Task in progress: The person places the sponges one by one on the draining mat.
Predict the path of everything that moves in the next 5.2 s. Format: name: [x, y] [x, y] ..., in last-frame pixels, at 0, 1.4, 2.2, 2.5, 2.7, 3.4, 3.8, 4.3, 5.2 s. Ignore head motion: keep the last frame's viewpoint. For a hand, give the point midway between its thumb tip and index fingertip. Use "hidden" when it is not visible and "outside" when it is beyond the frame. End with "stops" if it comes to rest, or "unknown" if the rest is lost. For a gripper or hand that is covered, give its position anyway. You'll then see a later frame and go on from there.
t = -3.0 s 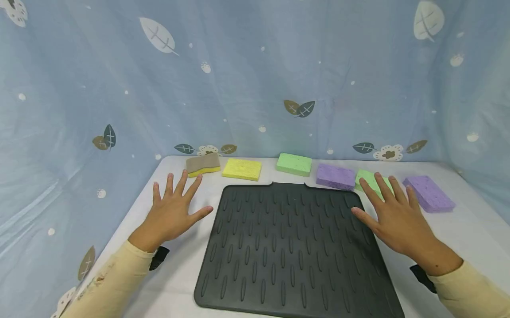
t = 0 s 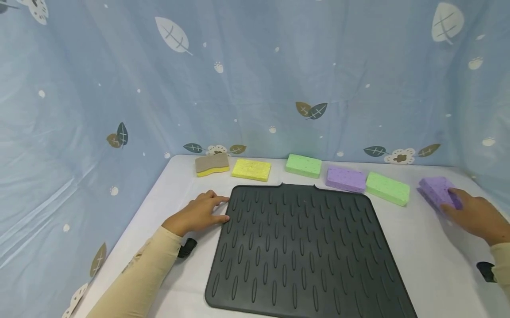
purple sponge: [441, 193] [399, 183] [378, 186] [373, 186] [370, 187] [355, 193] [351, 200] [349, 203] [346, 202]
right hand: [453, 201] [406, 189] [385, 193] [381, 193] [375, 191] [360, 197] [355, 203] stops

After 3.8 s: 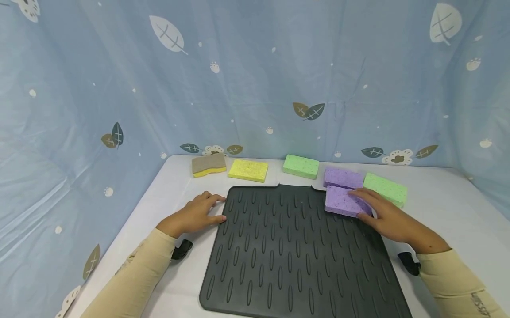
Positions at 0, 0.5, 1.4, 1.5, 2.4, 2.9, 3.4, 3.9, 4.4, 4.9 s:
right hand: [352, 205] [350, 207] [351, 208] [351, 207] [363, 199] [383, 191] [393, 195] [394, 198] [393, 201] [392, 202]

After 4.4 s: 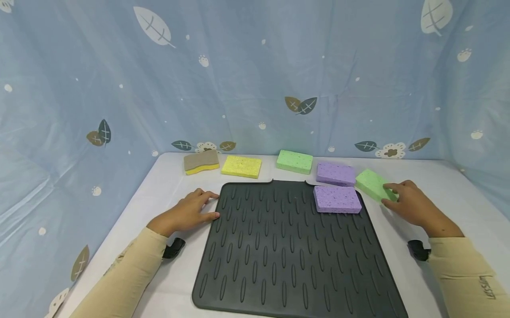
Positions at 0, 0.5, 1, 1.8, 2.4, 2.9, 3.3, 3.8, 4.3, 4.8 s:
green sponge: [377, 186] [377, 186] [377, 187] [378, 186] [379, 184] [377, 179] [369, 194] [359, 223] [352, 232] [348, 237]
right hand: [387, 195] [385, 196] [386, 196] [387, 191] [389, 187] [388, 185] [379, 200] [367, 226] [360, 235] [356, 239]

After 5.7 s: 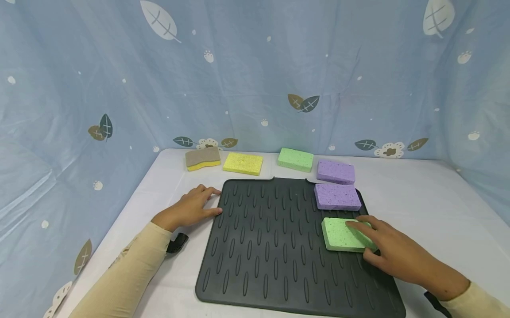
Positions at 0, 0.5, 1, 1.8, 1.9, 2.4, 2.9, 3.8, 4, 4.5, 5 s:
right hand: [355, 237] [355, 237] [355, 237] [354, 232] [356, 227] [363, 191] [351, 170] [335, 169] [335, 171] [333, 175] [333, 175]

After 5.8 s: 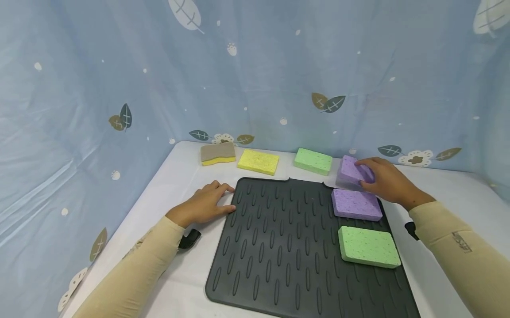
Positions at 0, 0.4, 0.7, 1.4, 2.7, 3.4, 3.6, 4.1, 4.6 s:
purple sponge: [356, 172] [362, 172] [361, 173] [350, 179] [313, 184] [308, 193] [309, 195] stops
right hand: [358, 176] [362, 177] [363, 179] [351, 185] [312, 189] [305, 199] [305, 201] unknown

